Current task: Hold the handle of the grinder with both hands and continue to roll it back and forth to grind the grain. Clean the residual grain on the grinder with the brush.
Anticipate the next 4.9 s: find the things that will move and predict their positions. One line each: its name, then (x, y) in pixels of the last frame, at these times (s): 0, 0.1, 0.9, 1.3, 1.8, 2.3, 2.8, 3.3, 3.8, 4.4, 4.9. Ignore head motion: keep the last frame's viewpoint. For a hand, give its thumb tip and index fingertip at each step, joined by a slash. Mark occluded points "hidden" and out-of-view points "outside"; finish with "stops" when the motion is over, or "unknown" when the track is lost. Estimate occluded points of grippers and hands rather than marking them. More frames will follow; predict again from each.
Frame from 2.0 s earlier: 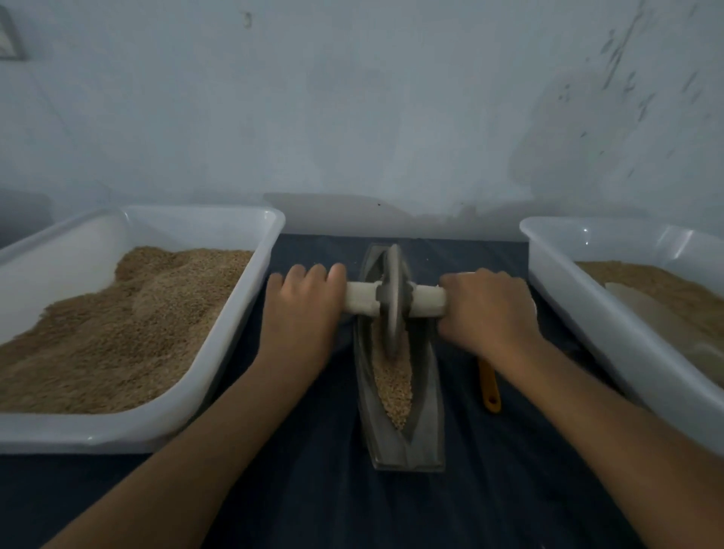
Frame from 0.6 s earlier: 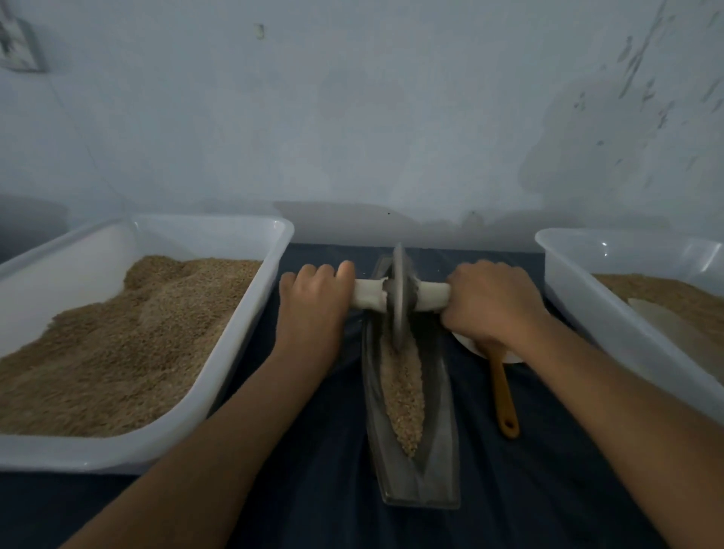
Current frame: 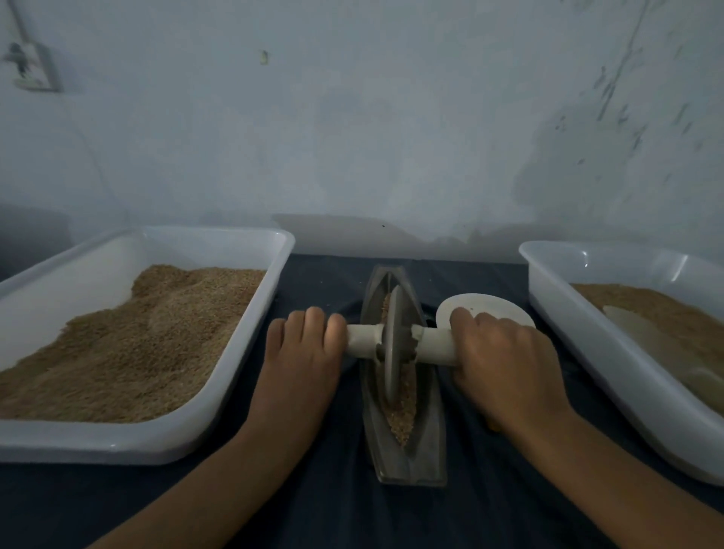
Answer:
metal grinding wheel with white handles: (394, 343) (397, 340) (402, 341) (396, 294) (403, 348) (400, 293) (399, 345) (397, 294) (404, 335) (391, 312) (384, 304)
left hand: (320, 350)/(326, 332) (321, 345)/(330, 328) (315, 355)/(327, 333) (346, 298)/(344, 285) (323, 356)/(326, 340) (348, 289)/(350, 279) (312, 359)/(323, 334) (348, 293)/(346, 287) (318, 341)/(338, 324) (350, 319)/(338, 307) (343, 314)/(332, 318)
right hand: (473, 361)/(477, 347) (469, 357)/(473, 342) (454, 349)/(464, 338) (429, 313)/(442, 305) (469, 347)/(473, 347) (436, 315)/(443, 310) (455, 343)/(466, 340) (430, 313)/(447, 307) (446, 349)/(457, 336) (440, 330)/(444, 310) (529, 382)/(480, 358)

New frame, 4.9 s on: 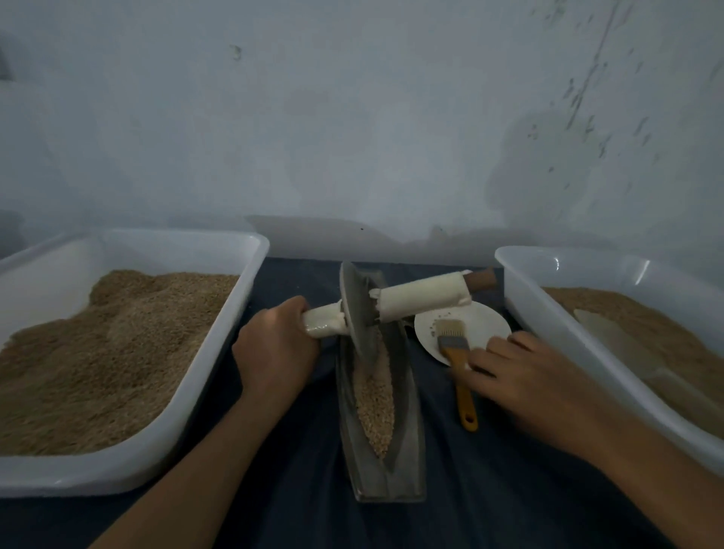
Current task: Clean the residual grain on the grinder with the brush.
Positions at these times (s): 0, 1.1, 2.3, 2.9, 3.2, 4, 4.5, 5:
metal grinding wheel with white handles: (362, 311) (334, 286) stops
orange-handled brush: (459, 368) (400, 277) (401, 289) (427, 310) (405, 354) (412, 343) (411, 334) (410, 336)
right hand: (505, 387)/(458, 365) (404, 274)/(409, 274) (411, 267)/(416, 284) (448, 247)/(458, 279) (406, 287)/(431, 324) (424, 285)/(440, 328) (425, 283)/(430, 322) (427, 280)/(436, 324)

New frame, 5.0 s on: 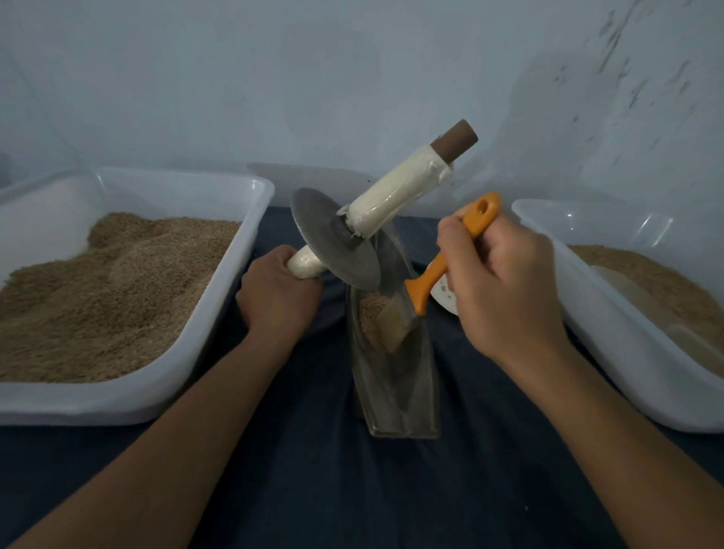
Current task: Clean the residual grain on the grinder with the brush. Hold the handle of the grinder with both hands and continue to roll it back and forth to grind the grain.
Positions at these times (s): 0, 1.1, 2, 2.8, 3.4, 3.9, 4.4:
metal grinding wheel with white handles: (344, 231) (346, 232) (349, 241) (376, 277) (377, 260) (389, 303) (382, 250)
orange-handled brush: (429, 278) (432, 283) (482, 243) (476, 325) stops
left hand: (319, 268)/(308, 265) (313, 270)/(305, 269) (312, 269)/(306, 267) (309, 278)/(315, 278) (316, 262)/(317, 252) (298, 312)/(309, 292) (321, 245)/(320, 240)
right hand: (451, 219)/(457, 266) (446, 238)/(447, 268) (514, 206)/(496, 222) (534, 299)/(505, 311) (414, 224)/(438, 256) (451, 276)/(463, 311) (424, 221)/(441, 254)

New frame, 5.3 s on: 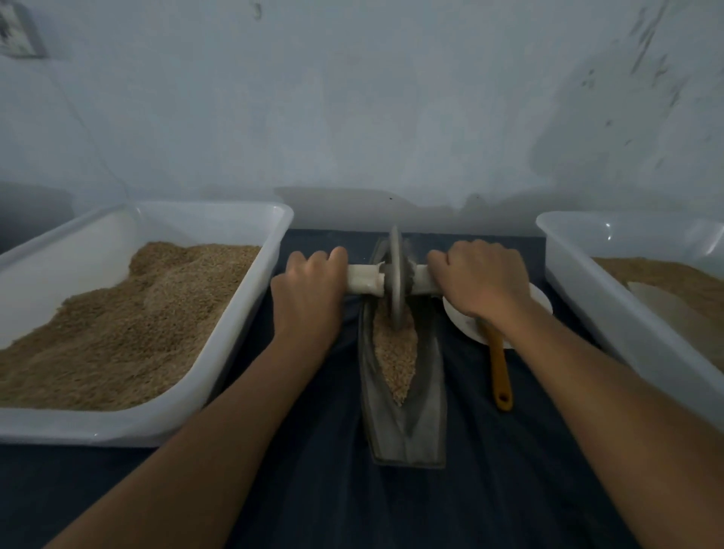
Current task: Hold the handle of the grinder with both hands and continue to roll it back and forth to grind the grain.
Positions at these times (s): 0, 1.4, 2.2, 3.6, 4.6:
metal grinding wheel with white handles: (396, 278) (404, 307) (405, 316) (404, 278) (402, 293)
left hand: (333, 281)/(332, 273) (338, 322)/(333, 297) (322, 329)/(331, 302) (351, 283)/(342, 270) (331, 306)/(332, 284)
right hand: (444, 247)/(463, 279) (462, 284)/(475, 327) (468, 294)/(476, 332) (452, 261)/(463, 280) (451, 268)/(464, 306)

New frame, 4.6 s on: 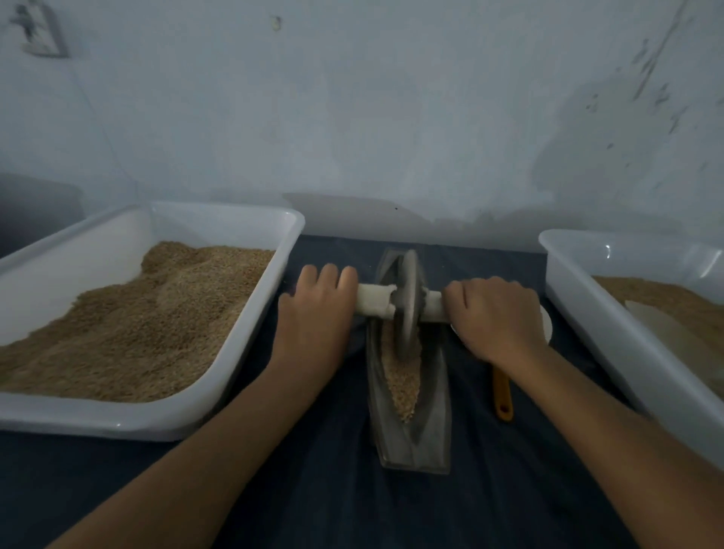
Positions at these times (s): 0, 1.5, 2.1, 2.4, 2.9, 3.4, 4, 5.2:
metal grinding wheel with white handles: (408, 302) (407, 286) (405, 335) (406, 286) (405, 336) (407, 277) (404, 320) (410, 284)
left hand: (340, 311)/(342, 291) (340, 290)/(343, 275) (303, 369)/(327, 331) (339, 292)/(345, 279) (303, 363)/(322, 328) (355, 280)/(346, 267) (323, 339)/(334, 309) (341, 283)/(343, 270)
right hand: (457, 281)/(467, 317) (453, 263)/(465, 288) (470, 319)/(481, 346) (454, 260)/(466, 289) (464, 313)/(476, 343) (452, 266)/(459, 279) (461, 296)/(471, 333) (452, 276)/(457, 286)

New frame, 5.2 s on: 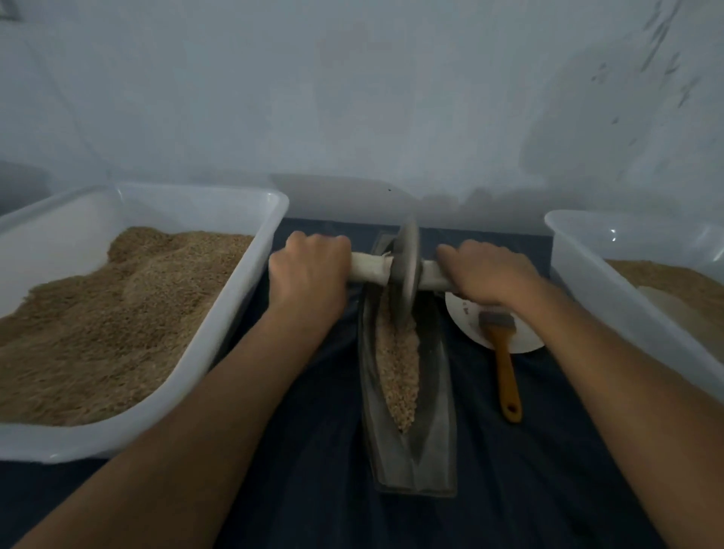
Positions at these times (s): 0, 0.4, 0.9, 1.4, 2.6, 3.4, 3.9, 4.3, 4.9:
metal grinding wheel with white handles: (406, 272) (399, 295) (404, 281) (402, 305) (403, 330) (400, 305) (399, 288) stops
left hand: (330, 272)/(332, 256) (312, 311)/(321, 288) (323, 288)/(329, 269) (312, 318)/(322, 291) (301, 360)/(314, 316) (318, 322)/(324, 296) (326, 309)/(325, 282) (319, 289)/(329, 275) (323, 308)/(328, 281)
right hand: (452, 262)/(457, 273) (448, 259)/(468, 299) (451, 251)/(466, 282) (461, 275)/(473, 321) (472, 303)/(486, 342) (458, 277)/(474, 321) (449, 258)/(464, 286) (452, 256)/(468, 291) (453, 257)/(469, 292)

